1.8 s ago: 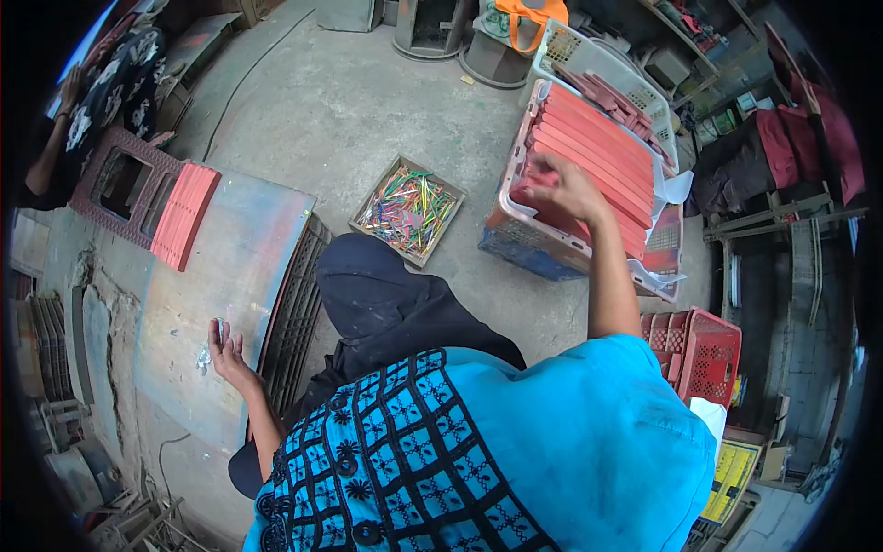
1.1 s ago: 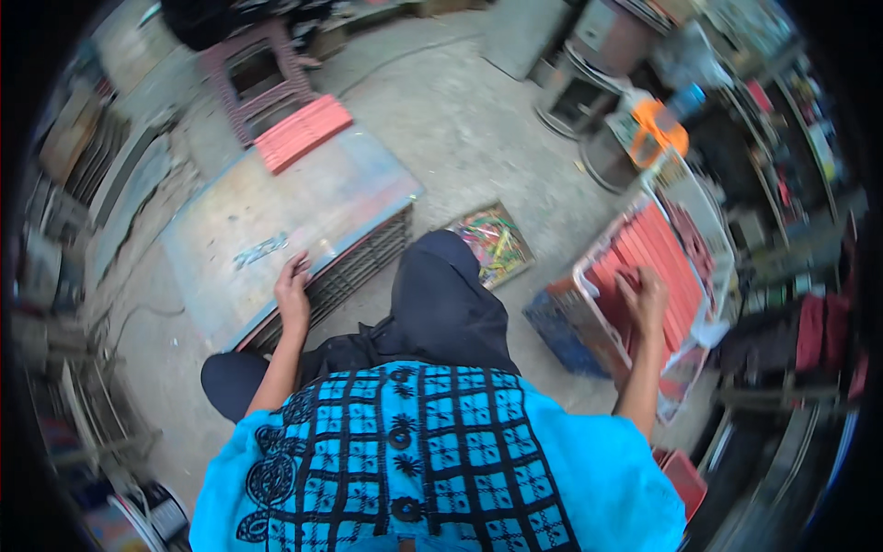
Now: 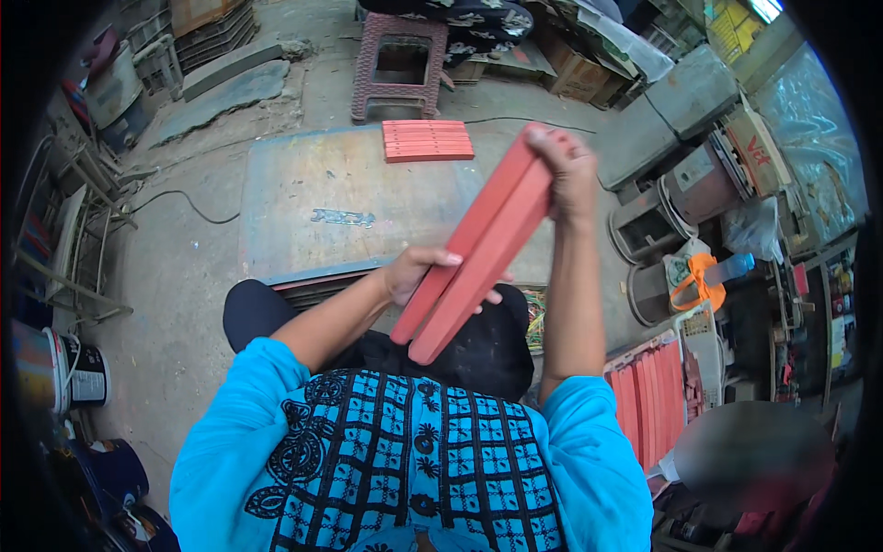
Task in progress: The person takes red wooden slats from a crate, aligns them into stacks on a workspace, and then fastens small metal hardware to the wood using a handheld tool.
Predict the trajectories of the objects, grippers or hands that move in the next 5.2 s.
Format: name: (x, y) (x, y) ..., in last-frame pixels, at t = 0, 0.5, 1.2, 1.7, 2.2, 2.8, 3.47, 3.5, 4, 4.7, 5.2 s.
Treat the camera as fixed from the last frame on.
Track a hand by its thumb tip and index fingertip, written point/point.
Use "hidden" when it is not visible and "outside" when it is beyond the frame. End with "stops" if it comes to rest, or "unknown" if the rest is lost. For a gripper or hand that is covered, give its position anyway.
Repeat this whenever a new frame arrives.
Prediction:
bunch of long red wooden slats: (476, 244) (390, 270) (375, 263) (375, 266) (376, 265) (365, 267) (415, 190) (414, 191) (412, 195) (421, 171) (417, 171)
left hand: (458, 262)/(503, 255) (390, 289)/(412, 274) (375, 254)/(395, 257) (361, 257)/(383, 251) (353, 255)/(364, 246) (355, 261)/(369, 247) (351, 259)/(353, 245) (351, 260)/(353, 246) (358, 219)/(340, 187) (363, 190)/(353, 164) (356, 188)/(348, 162)
right hand: (536, 133)/(538, 141) (416, 244)/(411, 240) (388, 229)/(396, 208) (381, 251)/(378, 241) (377, 261)/(382, 246) (361, 279)/(372, 236) (419, 206)/(406, 175) (418, 208)/(405, 177) (474, 207)/(470, 180) (473, 182)/(481, 159) (474, 182)/(478, 160)

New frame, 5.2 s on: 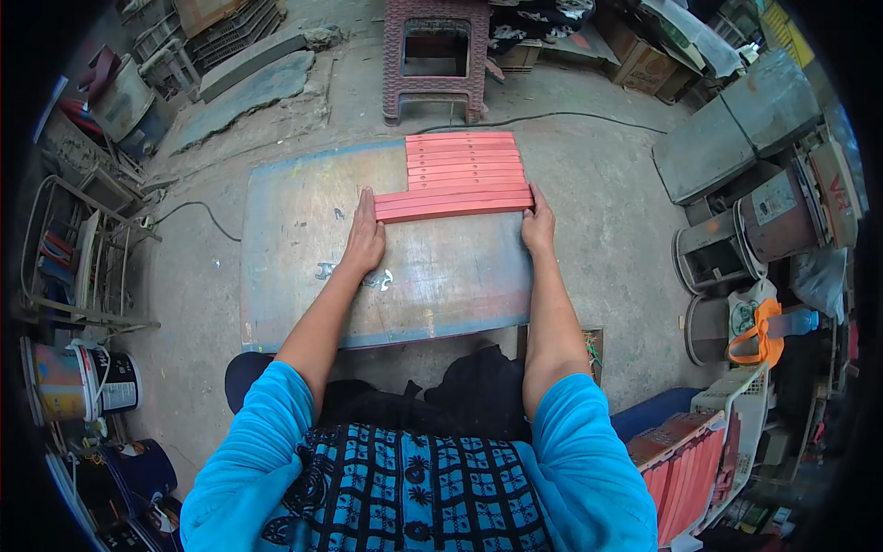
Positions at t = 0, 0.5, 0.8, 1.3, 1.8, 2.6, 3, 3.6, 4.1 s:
left hand: (378, 223)/(367, 189) (378, 222)/(366, 188) (380, 224)/(363, 187) (381, 302)/(384, 261) unknown
right hand: (528, 211)/(535, 182) (532, 214)/(536, 182) (533, 215)/(539, 183) (571, 231)/(593, 201) (684, 375)/(705, 355) (680, 453)/(701, 446) (667, 442)/(692, 425) (654, 481)/(700, 443) (648, 498)/(694, 459)

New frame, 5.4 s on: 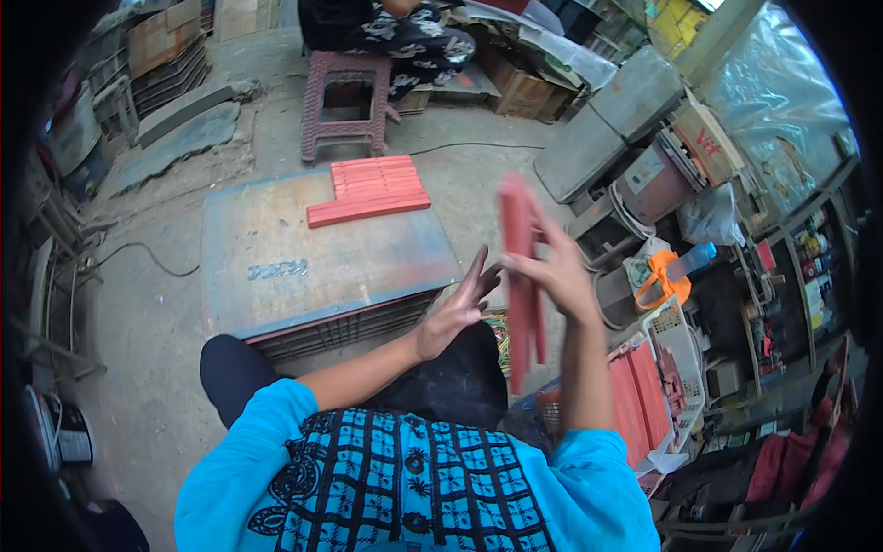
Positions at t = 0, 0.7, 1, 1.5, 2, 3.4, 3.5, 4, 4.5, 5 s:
bunch of long red wooden slats: (523, 280) (366, 321) (365, 326) (369, 334) (367, 338) (388, 242) (389, 240) (382, 230) stops
left hand: (483, 316)/(487, 258) (335, 299)/(370, 284) (337, 300)/(367, 288) (342, 299)/(373, 289) (329, 296)/(370, 289) (340, 271)/(313, 239) (340, 270)/(313, 238) (332, 259)/(306, 230) (325, 252)/(307, 223) (323, 253)/(308, 223)
right hand: (503, 264)/(529, 194) (385, 283)/(388, 254) (372, 294)/(372, 268) (362, 306)/(365, 285) (353, 320)/(357, 303) (448, 250)/(460, 224) (447, 247)/(459, 222) (447, 233)/(451, 211) stops

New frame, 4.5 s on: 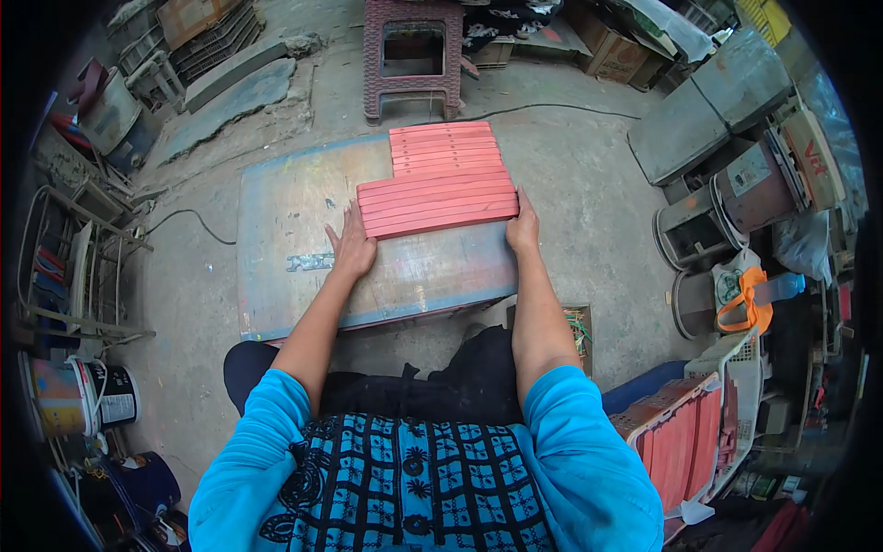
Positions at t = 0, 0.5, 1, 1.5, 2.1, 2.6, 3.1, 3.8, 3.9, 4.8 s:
bunch of long red wooden slats: hidden hidden hidden (694, 440) (694, 440) (694, 440) (693, 435) (711, 432) (716, 406) (469, 325)
left hand: (371, 236)/(351, 202) (369, 236)/(352, 201) (372, 235)/(355, 199) (409, 288)/(402, 249) (403, 282)/(402, 248) unknown
right hand: (518, 214)/(522, 186) (519, 215)/(522, 186) (512, 212)/(526, 188) (634, 278)/(672, 249) (699, 385)/(717, 389) (678, 420)/(713, 403) (676, 441)/(713, 417) (711, 422)/(756, 401) (718, 399)/(763, 369) (518, 327)/(517, 308)

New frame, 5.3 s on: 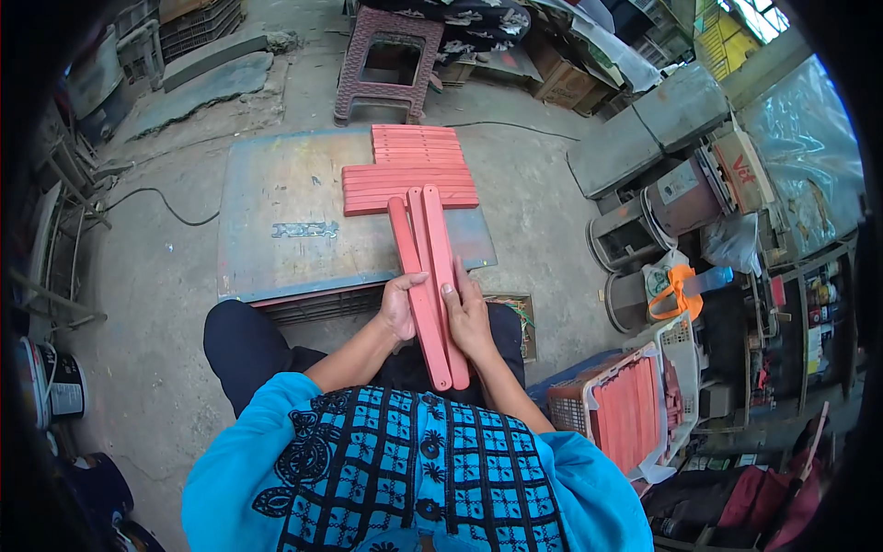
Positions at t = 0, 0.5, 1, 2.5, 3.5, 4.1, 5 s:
bunch of long red wooden slats: (429, 286) (424, 285) (427, 281) (419, 231) (413, 224) stops
left hand: (423, 275)/(447, 266) (420, 268)/(444, 257) (411, 267)/(435, 256) (361, 254)/(342, 216) (356, 243)/(338, 206) (350, 244)/(339, 204) (346, 241)/(332, 215)
right hand: (448, 285)/(461, 256) (437, 291)/(445, 264) (447, 287)/(433, 274) (476, 246)/(496, 212) (476, 230)/(477, 198) (477, 225)/(485, 197) (481, 234)/(480, 212)

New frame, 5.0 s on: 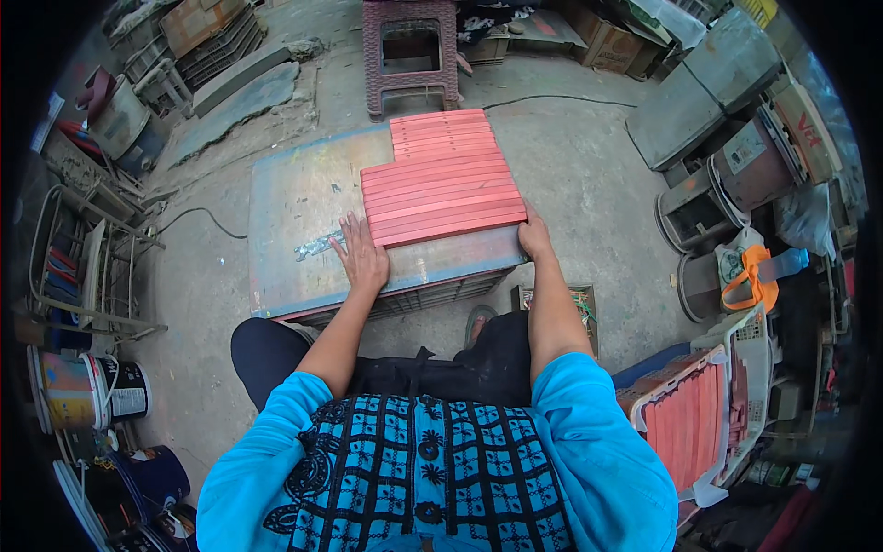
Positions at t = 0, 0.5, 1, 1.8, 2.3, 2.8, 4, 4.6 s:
bunch of long red wooden slats: (447, 221) (450, 220) (443, 224) (470, 233) stops
bunch of long red wooden slats: hidden hidden hidden (663, 451) (663, 451) (662, 452) (767, 463) (437, 312)
left hand: (378, 244)/(361, 219) (376, 241)/(359, 213) (365, 212)/(357, 196) (378, 275)/(361, 239) (411, 301)/(408, 265) (404, 300)/(413, 270) (449, 293)/(466, 251) (421, 300)/(447, 287)
right hand: (527, 223)/(526, 198) (529, 219)/(530, 196) (524, 182)/(511, 183) (706, 361)/(719, 352) (633, 429)/(668, 389) (646, 420)/(666, 399) (746, 384)/(795, 317) (439, 302)/(458, 287)

